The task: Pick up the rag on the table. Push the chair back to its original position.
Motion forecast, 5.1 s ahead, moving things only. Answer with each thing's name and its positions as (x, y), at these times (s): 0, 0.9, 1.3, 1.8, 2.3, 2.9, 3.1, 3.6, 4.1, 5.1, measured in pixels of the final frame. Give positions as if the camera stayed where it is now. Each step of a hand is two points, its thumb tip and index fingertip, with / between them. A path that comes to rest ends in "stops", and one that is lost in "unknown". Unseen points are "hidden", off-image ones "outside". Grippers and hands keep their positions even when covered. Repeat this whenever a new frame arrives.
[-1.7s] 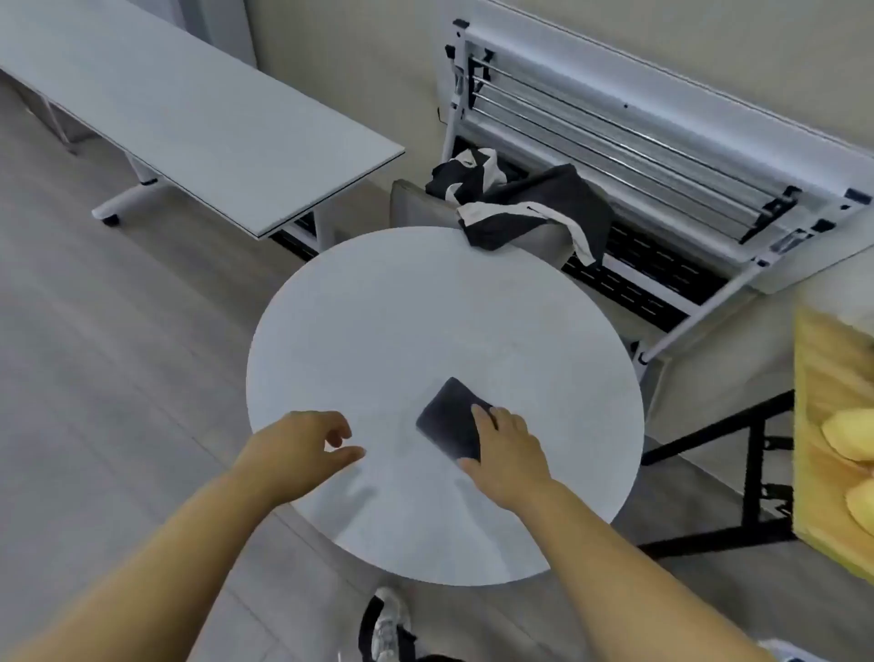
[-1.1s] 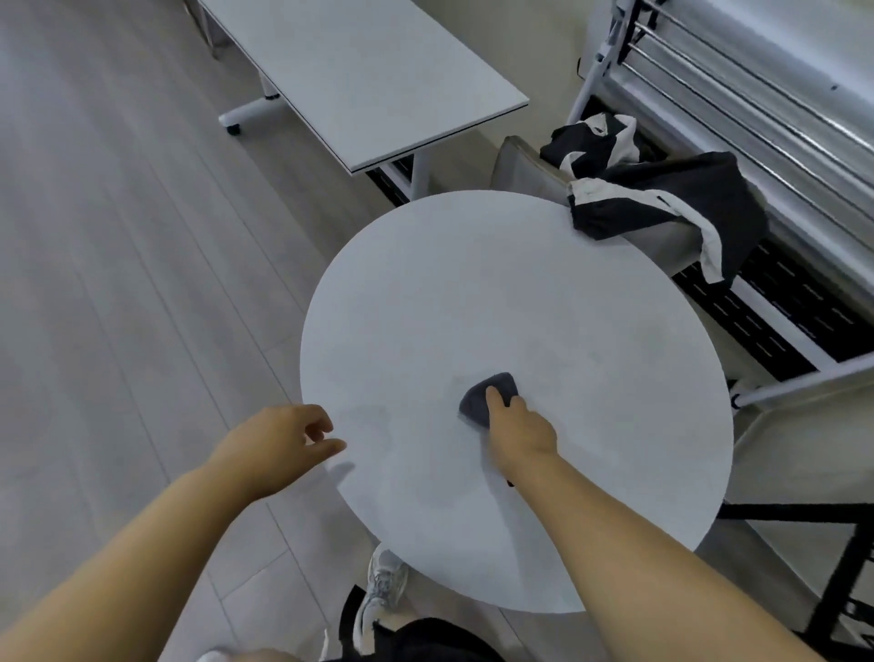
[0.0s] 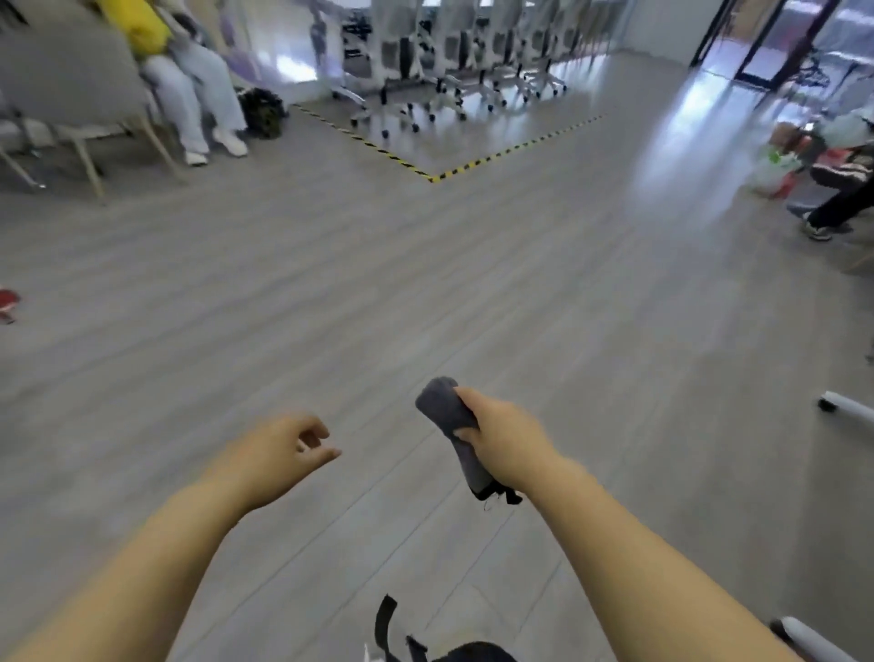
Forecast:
gray rag with yellow and black trim: (459, 430) outside outside outside outside outside outside outside outside outside
left hand: (341, 446)/(331, 438) outside outside outside outside outside outside outside outside outside
right hand: (460, 423)/(452, 394) outside outside outside outside outside outside outside outside outside

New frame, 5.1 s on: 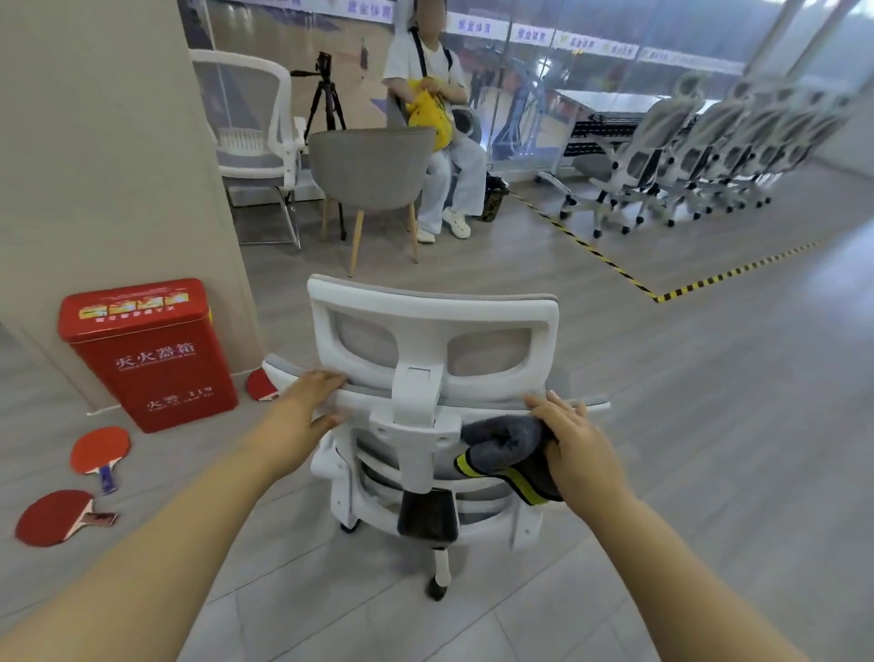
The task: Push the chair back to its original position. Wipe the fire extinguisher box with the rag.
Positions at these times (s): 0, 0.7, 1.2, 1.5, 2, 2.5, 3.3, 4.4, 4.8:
gray rag with yellow and black trim: (508, 453) (541, 363) (424, 337) (313, 347) (213, 312) (178, 273) (151, 291) (166, 288) (153, 309)
white office chair with gray mesh and headrest: (426, 430) (470, 374) (515, 377) (515, 377) (515, 377) (515, 377) (515, 377) hidden hidden
left hand: (342, 416)/(342, 375) (413, 338)/(409, 303) (336, 382)/(335, 378) (204, 397)/(203, 395) (61, 357)/(60, 356) (45, 296)/(47, 299) (90, 316)/(91, 314) (102, 310)/(98, 319) (104, 315)/(97, 313)
right hand: (547, 425)/(526, 408) (577, 354)/(558, 355) (441, 318)/(423, 322) (308, 321)/(306, 319) (210, 291)/(215, 290) (179, 257)/(182, 259) (151, 297)/(157, 284) (160, 285)/(161, 275) (148, 313)/(145, 304)

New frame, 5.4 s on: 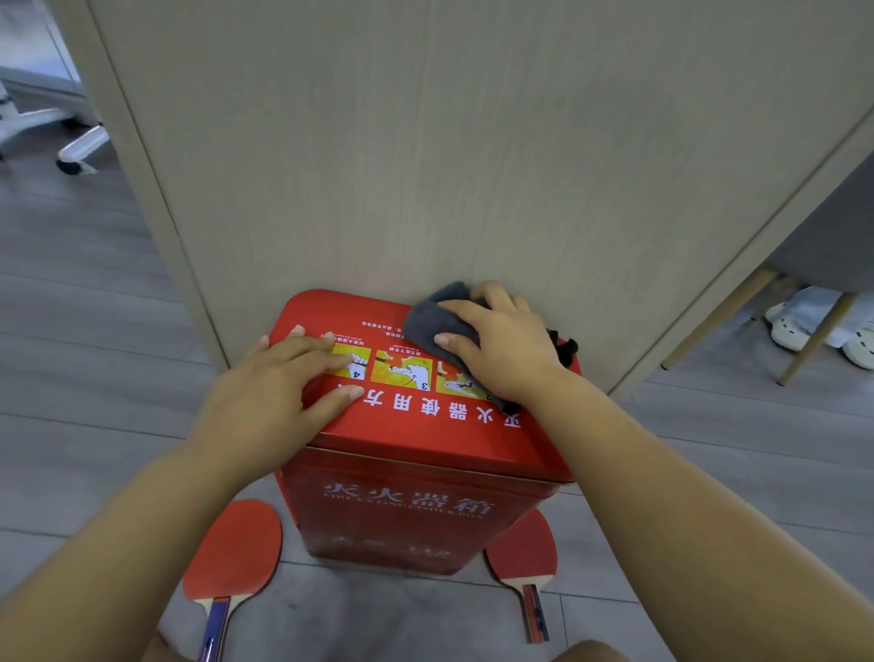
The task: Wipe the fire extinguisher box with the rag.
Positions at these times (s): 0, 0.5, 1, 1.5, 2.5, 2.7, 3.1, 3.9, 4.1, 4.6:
gray rag with yellow and black trim: (448, 329) (444, 413) (402, 317) (394, 411) (347, 386) (343, 403) (327, 302) (298, 422) (319, 394) (333, 374)
left hand: (359, 390)/(351, 354) (320, 367)/(327, 339) (313, 370)/(304, 362) (299, 371)/(295, 353) (262, 384)/(279, 343) (265, 388)/(265, 352) (282, 402)/(264, 358) (257, 429)/(243, 365) (236, 424)/(268, 377) (246, 405)/(267, 381)
right hand: (441, 330)/(442, 296) (437, 428)/(420, 378) (392, 322)/(395, 286) (382, 424)/(374, 375) (330, 393)/(319, 348) (335, 412)/(321, 366) (316, 303)/(321, 272) (286, 444)/(271, 397) (303, 405)/(298, 360) (322, 376)/(314, 335)

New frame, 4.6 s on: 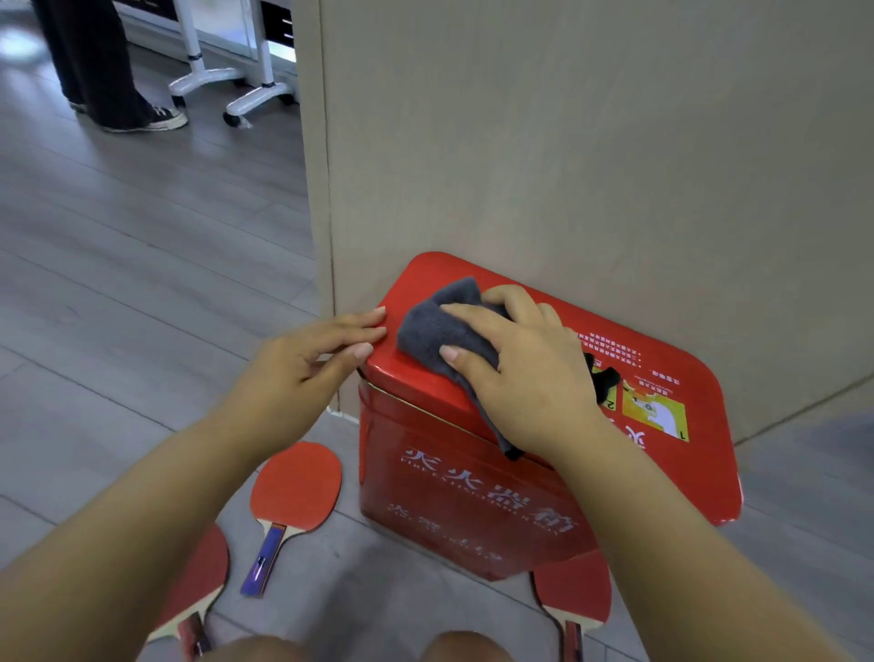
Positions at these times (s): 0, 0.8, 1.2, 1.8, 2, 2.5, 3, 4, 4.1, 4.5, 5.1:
gray rag with yellow and black trim: (455, 337) (433, 417) (564, 486) (537, 475) (428, 444) (479, 474) (597, 532) (455, 496) (487, 502) (564, 556) (406, 482)
left hand: (370, 346)/(393, 327) (356, 352)/(390, 332) (379, 393)/(382, 342) (380, 391)/(383, 338) (366, 384)/(378, 335) (379, 402)/(368, 344) (377, 409)/(372, 382) (382, 428)/(369, 382) (385, 430)/(375, 385) (382, 425)/(368, 386) (369, 417)/(366, 397)
right hand: (446, 337)/(443, 295) (373, 418)/(368, 398) (571, 487)/(553, 473) (504, 465)/(560, 470) (422, 444)/(409, 420) (477, 466)/(455, 451) (568, 517)/(621, 528) (452, 495)/(428, 474) (491, 506)/(469, 482) (541, 541)/(586, 546) (404, 481)/(391, 460)

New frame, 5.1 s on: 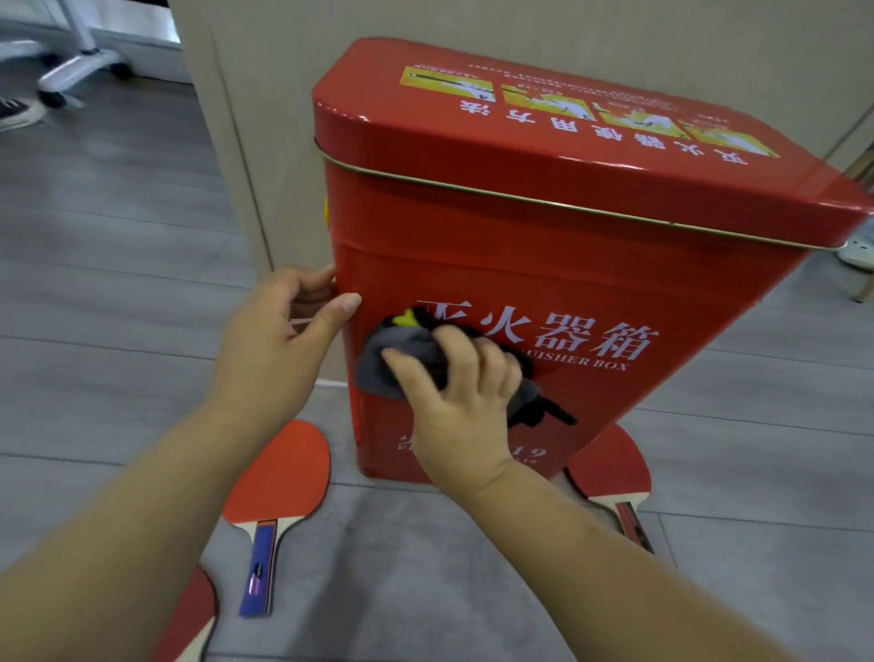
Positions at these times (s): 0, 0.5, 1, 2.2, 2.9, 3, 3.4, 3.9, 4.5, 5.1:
gray rag with yellow and black trim: (426, 363) (486, 398) (593, 417) (530, 425) (482, 427) (448, 421) (428, 425) (570, 449) (483, 449) (444, 451)
left hand: (350, 292)/(337, 267) (380, 326)/(340, 281) (380, 329)/(342, 294) (388, 352)/(347, 304) (371, 355)/(356, 344) (364, 354)/(355, 344) (368, 361)/(353, 334) (382, 373)/(348, 340) (378, 372)/(349, 354) (389, 378)/(363, 356)
right hand: (423, 360)/(396, 343) (476, 397)/(451, 390) (594, 431)/(608, 399) (515, 443)/(486, 429) (475, 431)/(452, 415) (430, 422)/(409, 409) (391, 466)/(377, 452) (551, 458)/(527, 453) (470, 459)/(444, 450) (429, 502)/(413, 482)

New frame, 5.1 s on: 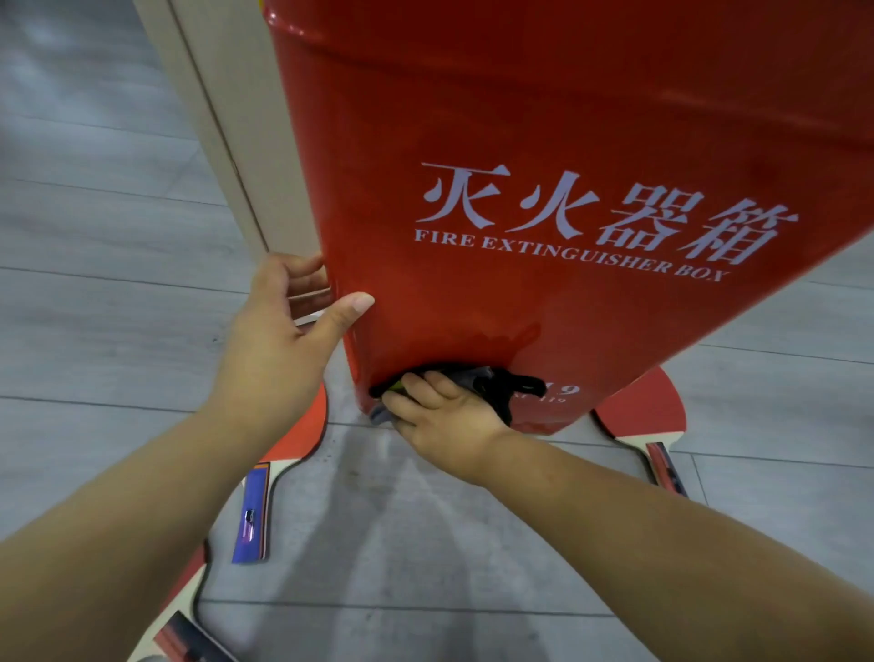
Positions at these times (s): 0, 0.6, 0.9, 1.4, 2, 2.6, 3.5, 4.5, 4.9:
gray rag with yellow and black trim: (448, 389) (598, 418) (461, 394) (434, 407) (578, 423) (574, 461) hidden outside outside
left hand: (370, 296)/(334, 267) (373, 286)/(352, 298) (360, 290)/(341, 303) (356, 317)/(339, 304) (357, 318)/(358, 342) (380, 345)/(349, 384) unknown
right hand: (431, 446)/(412, 424) (580, 428)/(547, 413) (449, 402)/(421, 385) (407, 447)/(383, 424) (573, 493)/(549, 465) (596, 533)/(549, 457) unknown

